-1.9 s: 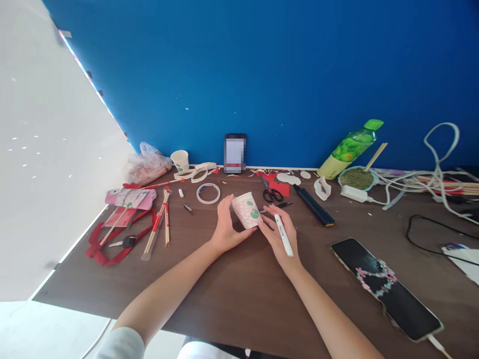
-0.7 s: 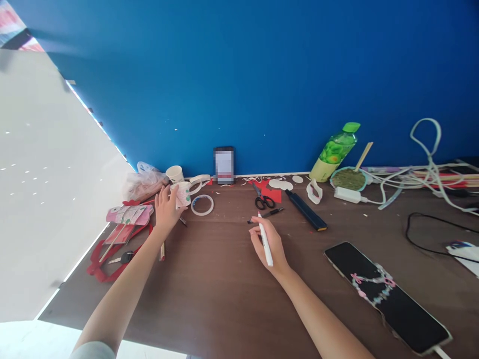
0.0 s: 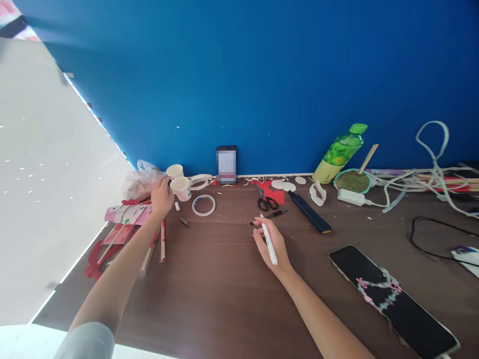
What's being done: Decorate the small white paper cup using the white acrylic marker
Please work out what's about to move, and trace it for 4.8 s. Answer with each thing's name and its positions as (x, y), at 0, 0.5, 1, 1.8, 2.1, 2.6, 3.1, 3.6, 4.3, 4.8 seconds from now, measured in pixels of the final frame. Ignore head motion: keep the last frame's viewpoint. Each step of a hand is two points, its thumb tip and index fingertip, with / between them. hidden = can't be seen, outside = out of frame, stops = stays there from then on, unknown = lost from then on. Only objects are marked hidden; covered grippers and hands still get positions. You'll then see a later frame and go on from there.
white paper cup with green print: (175, 172) (166, 170) (220, 191) (241, 221) (242, 221) (246, 225) stops
white acrylic marker: (269, 241) (269, 244) (273, 244) (275, 241) (263, 245) (286, 252) (286, 253) stops
left hand: (169, 189)/(173, 177) (165, 172)/(164, 173) (210, 189)/(214, 192) (245, 237)/(233, 206) (245, 235)/(235, 203) (248, 240)/(241, 207) stops
right hand: (256, 230)/(255, 221) (256, 230)/(253, 222) (258, 228)/(257, 221) (256, 229)/(263, 215) (245, 236)/(250, 220) (259, 234)/(263, 239) (258, 235)/(267, 254) (256, 236)/(264, 254) stops

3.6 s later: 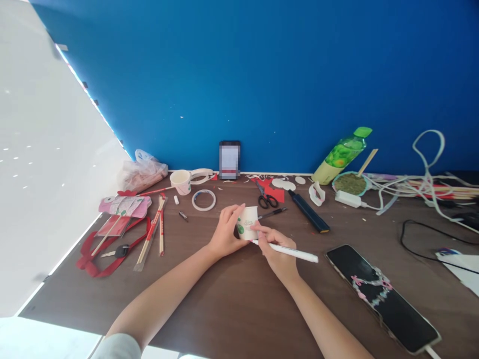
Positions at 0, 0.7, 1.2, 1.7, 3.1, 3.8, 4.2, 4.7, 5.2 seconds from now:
right hand: (259, 233)/(266, 251) (259, 232)/(265, 250) (258, 232)/(263, 251) (259, 231)/(263, 250) (262, 229)/(265, 245) (260, 230)/(268, 236) (260, 231)/(270, 242) stops

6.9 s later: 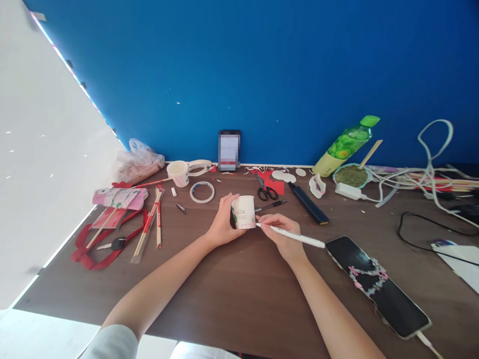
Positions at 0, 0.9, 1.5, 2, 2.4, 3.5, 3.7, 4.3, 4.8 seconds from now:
right hand: (260, 223)/(263, 225) (257, 225)/(261, 228) (258, 224)/(262, 227) (258, 224)/(264, 230) (265, 217)/(266, 229) (263, 216)/(267, 233) stops

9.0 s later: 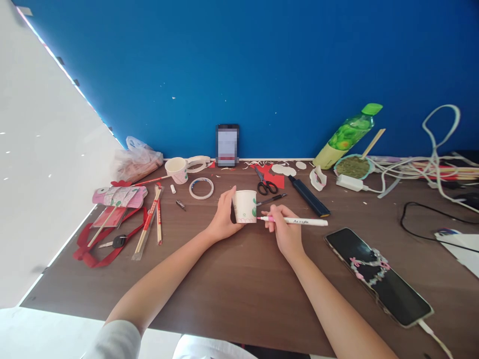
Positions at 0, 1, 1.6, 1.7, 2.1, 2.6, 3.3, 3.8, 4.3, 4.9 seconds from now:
white acrylic marker: (293, 220) (287, 231) (288, 229) (288, 229) (289, 230) (293, 230) (287, 235) (288, 234) stops
right hand: (271, 206)/(269, 221) (255, 222)/(260, 225) (258, 220)/(261, 224) (258, 220)/(262, 223) (258, 222)/(263, 226) (261, 221)/(267, 226) (256, 224)/(260, 228) (257, 223)/(262, 227) (256, 225)/(263, 229) (259, 218)/(263, 221)

